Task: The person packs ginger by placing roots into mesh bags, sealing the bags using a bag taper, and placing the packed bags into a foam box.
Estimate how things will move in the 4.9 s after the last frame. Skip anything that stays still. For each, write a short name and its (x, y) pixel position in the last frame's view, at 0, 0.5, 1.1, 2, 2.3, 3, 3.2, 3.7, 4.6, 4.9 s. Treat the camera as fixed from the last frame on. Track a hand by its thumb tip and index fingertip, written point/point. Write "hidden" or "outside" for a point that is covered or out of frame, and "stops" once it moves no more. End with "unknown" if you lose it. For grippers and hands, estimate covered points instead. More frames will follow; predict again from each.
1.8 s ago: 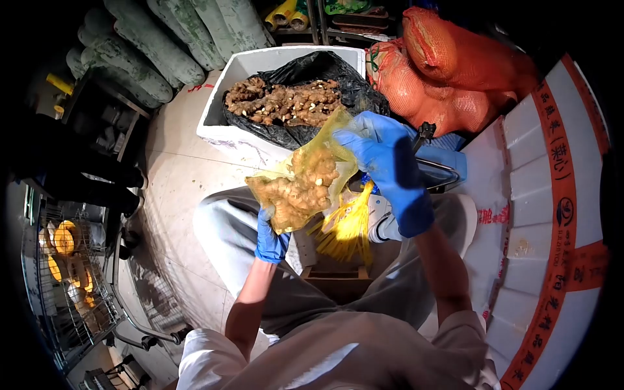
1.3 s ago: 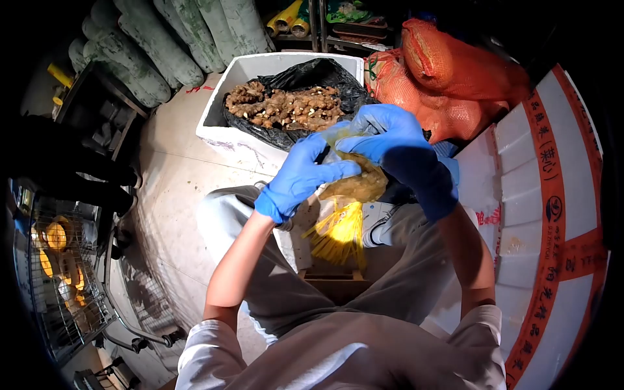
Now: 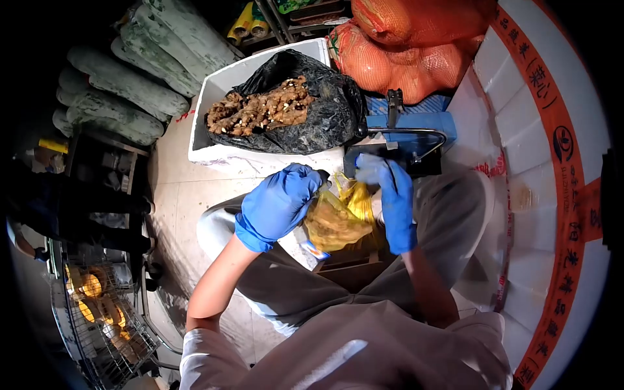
yellow mesh bag filled with ginger: (333, 222) (354, 184) (375, 151) (374, 139) (374, 139) (371, 131) (370, 131) (370, 143) (368, 179) (360, 171)
bag sealer's chrome lever with black knob: (402, 131) (402, 131) (402, 131) (402, 131) (402, 131) (373, 161) (371, 171) (378, 153) (416, 129) (416, 129)
left hand: (308, 192)/(320, 175) (347, 179)/(342, 177) (372, 136)/(374, 135) (378, 120)/(375, 120) (379, 122)/(374, 123) (376, 125)/(375, 125) (375, 123)/(376, 122) (379, 124)/(376, 124) (357, 164)/(362, 159) (327, 127)/(345, 119)
right hand: (374, 173)/(370, 162) (343, 194)/(363, 158) (369, 162)/(379, 159) (356, 156)/(369, 147) (379, 148)/(389, 146) (319, 151)/(315, 149) (316, 162)/(314, 161) (333, 151)/(332, 153) (368, 203)/(380, 165) (350, 208)/(368, 153)

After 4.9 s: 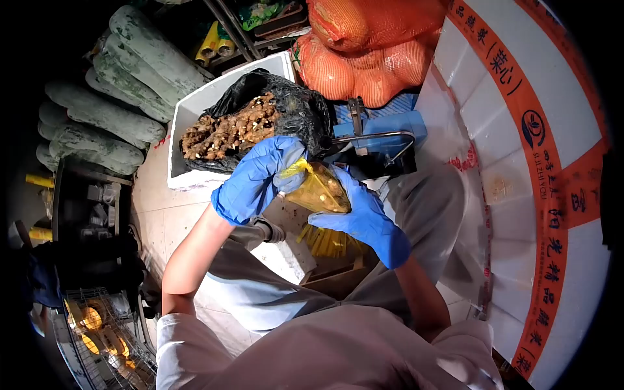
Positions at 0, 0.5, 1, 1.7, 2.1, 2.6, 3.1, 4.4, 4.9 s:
yellow mesh bag filled with ginger: (318, 189) (562, 81) hidden (548, 36) hidden hidden hidden hidden hidden
right hand: (313, 225)/(329, 169) (376, 215)/(489, 106) unknown

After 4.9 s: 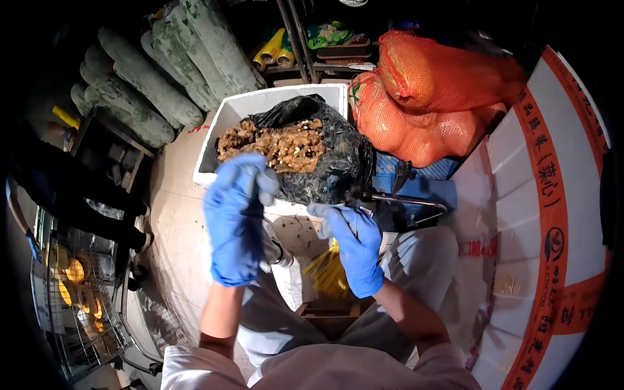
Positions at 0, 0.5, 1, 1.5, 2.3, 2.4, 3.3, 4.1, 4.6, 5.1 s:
left hand: (246, 172)/(260, 158) (36, 247)/(29, 163) (31, 259)/(19, 186) (33, 240)/(24, 177) (233, 147)/(249, 137) (220, 148)/(252, 137) (217, 170)/(230, 162) (275, 244)/(286, 239) (275, 248)/(288, 243) (304, 264)/(320, 261)
right hand: (330, 217)/(320, 210) (344, 217)/(332, 203) (344, 221)/(335, 201) (481, 215)/(476, 166) (379, 144)/(377, 144) (361, 151)/(363, 157) (364, 238)/(365, 242) (362, 214)/(370, 207) (363, 208)/(368, 205) (334, 233)/(341, 229)

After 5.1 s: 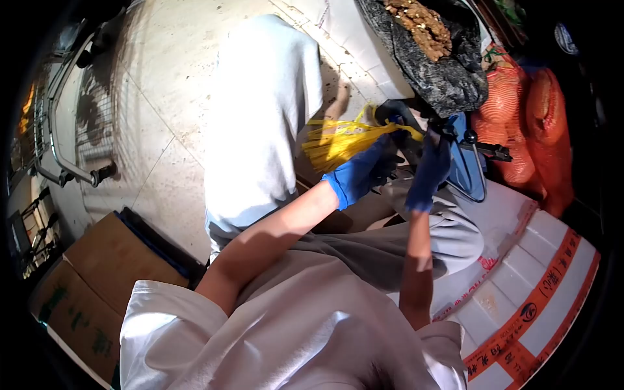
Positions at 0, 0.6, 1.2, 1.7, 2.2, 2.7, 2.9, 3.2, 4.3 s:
empty yellow mesh bag with label: (395, 130) (366, 123) (422, 117) (445, 117) (460, 110) (457, 123) (459, 116) (455, 123) (445, 100)
left hand: (382, 139)/(397, 150) (370, 63)/(391, 78) (421, 135)/(412, 136) (448, 130)/(439, 133) (465, 101)/(465, 95) (456, 131)/(452, 129) (465, 107)/(460, 108) (462, 121)/(458, 119) (441, 66)/(449, 72)
right hand: (427, 136)/(430, 138) (363, 206)/(367, 196) (433, 124)/(437, 111) (450, 118)/(450, 111) (458, 112)/(460, 109) (461, 106)/(464, 112) (456, 107)/(463, 107) (455, 107)/(460, 104) (467, 111)/(464, 109)

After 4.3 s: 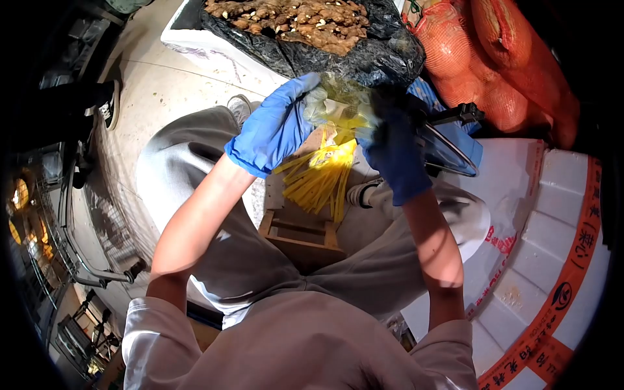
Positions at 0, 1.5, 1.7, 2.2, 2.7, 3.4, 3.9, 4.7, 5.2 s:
empty yellow mesh bag with label: (339, 109) (337, 115) (333, 115) (340, 122) (337, 127) (351, 121) (327, 134) (286, 162) (167, 95)
left hand: (303, 81)/(316, 80) (320, 115)/(320, 101) (305, 105)/(310, 96) (328, 121)/(328, 110) (325, 111)/(332, 105) (348, 126)/(361, 117) (312, 128)/(335, 116) (295, 163)/(325, 161) (158, 38)/(170, 16)
right hand: (383, 99)/(378, 99) (353, 112)/(341, 114) (365, 111)/(348, 116) (363, 130)/(365, 109) (360, 114)/(358, 105) (364, 103)/(366, 88) (350, 131)/(356, 101) (280, 183)/(273, 158) (233, 153)/(239, 138)

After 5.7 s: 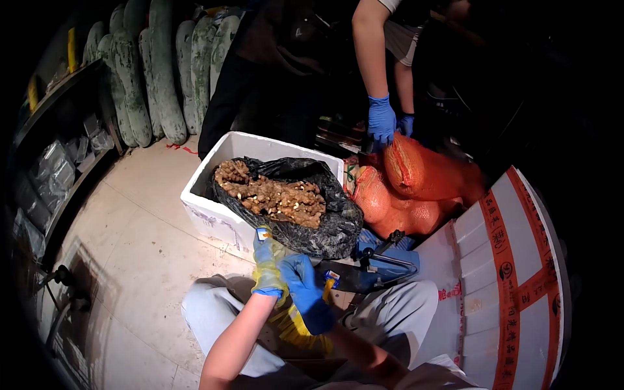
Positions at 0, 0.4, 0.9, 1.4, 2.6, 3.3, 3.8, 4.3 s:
empty yellow mesh bag with label: (268, 265) (281, 263) (287, 266) (291, 267) (247, 244) (241, 239) (240, 241) (251, 239)
left hand: (270, 236)/(267, 234) (281, 238)/(283, 238) (286, 239)/(291, 239) (302, 244)/(303, 241) (248, 206)/(253, 201) (244, 205)/(249, 200) (241, 207)/(245, 202) (255, 208)/(260, 203)
right hand: (284, 269)/(286, 263) (302, 273)/(304, 265) (292, 289)/(297, 273) (290, 287)/(293, 275) (313, 193)/(319, 196) (270, 223)/(273, 214) (284, 207)/(288, 204) (295, 218)/(308, 213)

